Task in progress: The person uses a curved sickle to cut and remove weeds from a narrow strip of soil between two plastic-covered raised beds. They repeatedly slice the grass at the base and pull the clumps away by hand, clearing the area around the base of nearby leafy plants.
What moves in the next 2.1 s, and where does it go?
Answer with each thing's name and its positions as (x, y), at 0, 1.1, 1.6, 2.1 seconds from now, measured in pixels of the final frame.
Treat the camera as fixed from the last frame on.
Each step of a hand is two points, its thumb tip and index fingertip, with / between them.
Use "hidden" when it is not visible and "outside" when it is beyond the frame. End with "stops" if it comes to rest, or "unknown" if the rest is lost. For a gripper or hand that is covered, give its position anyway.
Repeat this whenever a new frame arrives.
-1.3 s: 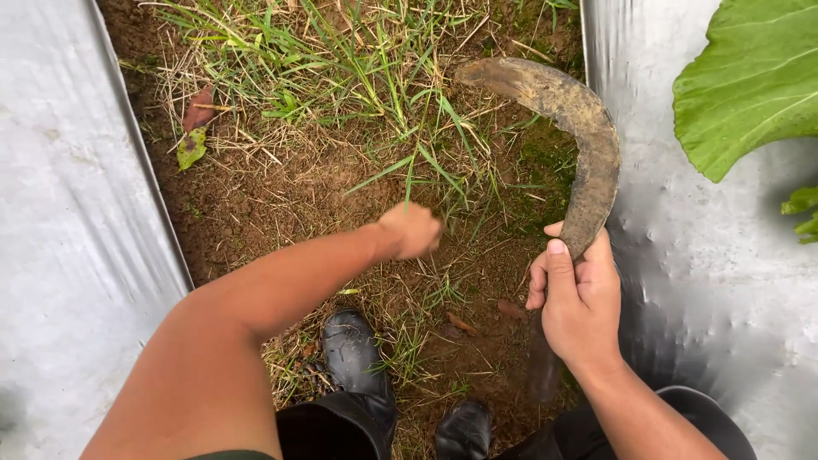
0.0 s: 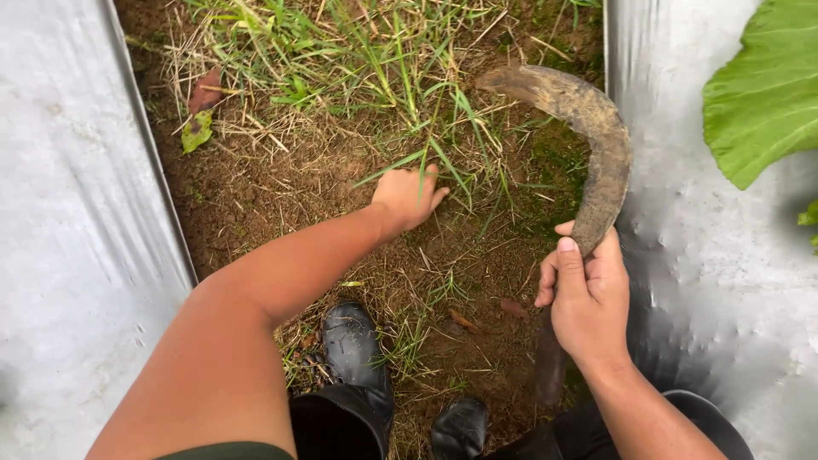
left hand: (442, 195)/(423, 184) (429, 180)/(398, 168) (427, 254)/(421, 248) (437, 203)/(447, 191)
right hand: (574, 241)/(559, 230) (564, 242)/(550, 234) (571, 240)/(557, 232) (590, 245)/(579, 236)

